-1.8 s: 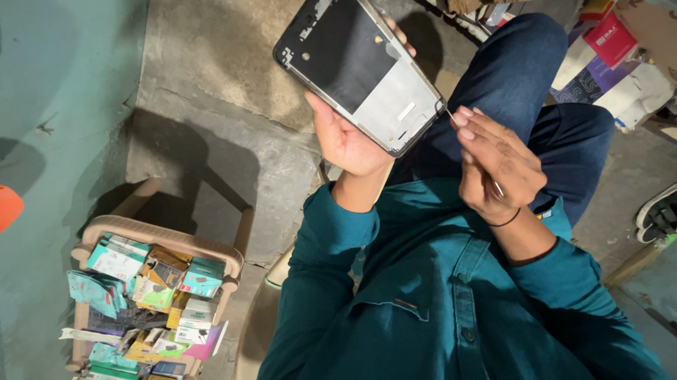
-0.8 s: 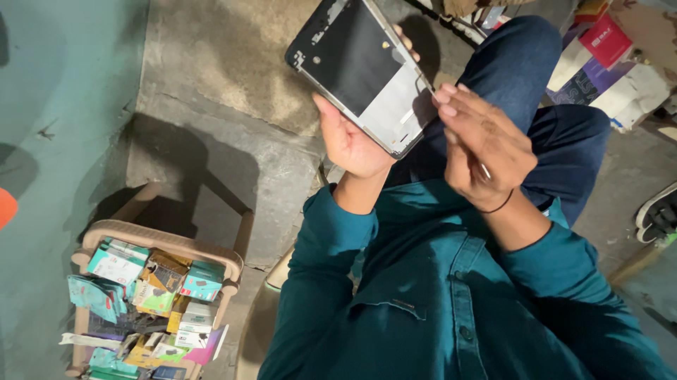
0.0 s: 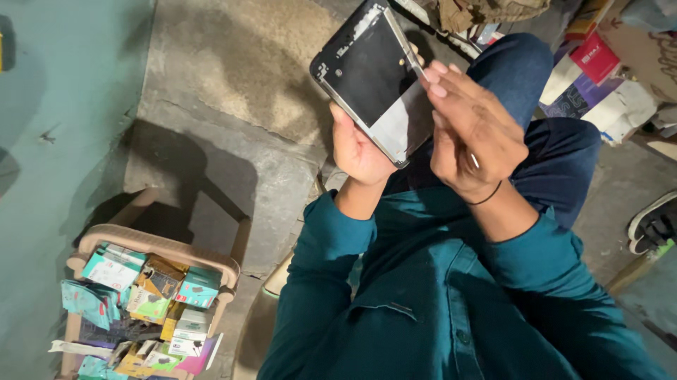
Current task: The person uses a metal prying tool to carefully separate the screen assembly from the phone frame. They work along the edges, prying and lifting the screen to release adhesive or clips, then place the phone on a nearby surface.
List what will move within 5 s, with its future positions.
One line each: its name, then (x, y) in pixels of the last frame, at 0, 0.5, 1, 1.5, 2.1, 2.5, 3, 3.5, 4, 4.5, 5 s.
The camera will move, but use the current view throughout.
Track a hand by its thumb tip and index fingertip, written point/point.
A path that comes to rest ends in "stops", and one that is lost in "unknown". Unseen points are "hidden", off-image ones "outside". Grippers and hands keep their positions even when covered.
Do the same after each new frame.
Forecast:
opened phone frame with black and silver interior: (377, 84) (386, 85) (395, 86) (395, 87) (409, 96) (411, 98) (410, 98) (386, 86) (360, 83) (364, 92) (365, 92)
curved metal tweezers (prying tool): (449, 118) (452, 99) (459, 89) (518, 87) (487, 97) (476, 94) (470, 98) (535, 122) (497, 143) (465, 145) (465, 146)
left hand: (333, 107)/(373, 66) (344, 109)/(373, 71) (354, 110)/(379, 72) (348, 102)/(407, 61) (357, 105)/(395, 74) (361, 108)/(397, 78) (365, 119)/(393, 80) (335, 98)/(397, 49) (305, 109)/(344, 39) (317, 132)/(350, 56) (319, 132)/(351, 56)
right hand: (443, 97)/(441, 88) (446, 79)/(442, 69) (459, 68)/(452, 58) (502, 75)/(511, 50) (468, 73)/(491, 73) (460, 71)/(477, 72) (460, 76)/(477, 76) (521, 109)/(544, 100) (473, 131)/(482, 127) (441, 127)/(466, 137) (442, 125)/(466, 137)

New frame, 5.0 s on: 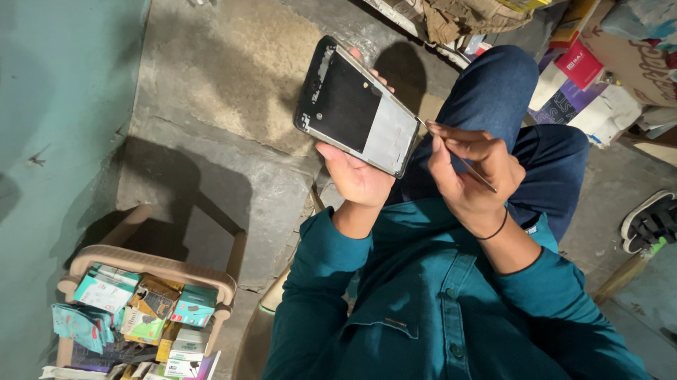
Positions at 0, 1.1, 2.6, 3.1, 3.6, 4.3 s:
opened phone frame with black and silver interior: (358, 108) (364, 106) (375, 99) (387, 99) (386, 100) (378, 99)
curved metal tweezers (prying tool): (458, 157) (432, 156) (427, 124) (436, 107) (434, 104) (437, 149)
left hand: (313, 148)/(342, 73) (338, 143)/(354, 92) (358, 129)/(378, 78) (368, 130)/(391, 75) (366, 129)/(387, 77) (352, 124)/(368, 73)
right hand: (434, 137)/(459, 149) (413, 130)/(429, 140) (405, 92)/(424, 105) (411, 75)/(430, 93) (412, 85)/(429, 100) (414, 120)/(431, 127)

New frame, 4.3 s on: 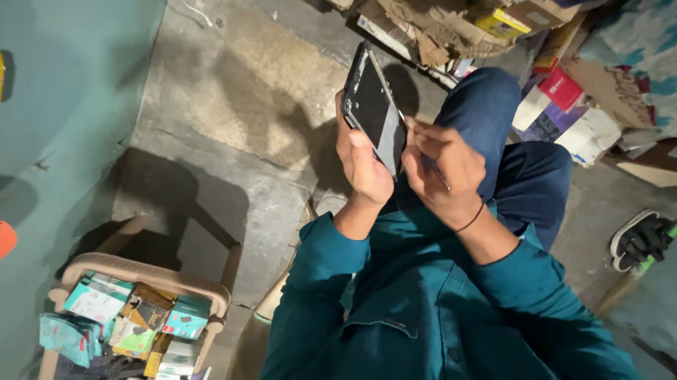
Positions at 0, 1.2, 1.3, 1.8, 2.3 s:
opened phone frame with black and silver interior: (373, 112) (363, 112) (363, 111) (389, 123) (417, 152)
curved metal tweezers (prying tool): (428, 158) (442, 156) (459, 148) (509, 165) (516, 170)
left hand: (349, 134)/(364, 89) (331, 137)/(355, 99) (322, 131)/(350, 85) (329, 109)/(386, 75) (356, 121)/(435, 102)
right hand: (407, 132)/(422, 138) (427, 142)/(440, 148) (441, 137)/(456, 146) (490, 153)/(508, 160) (497, 159)/(515, 164)

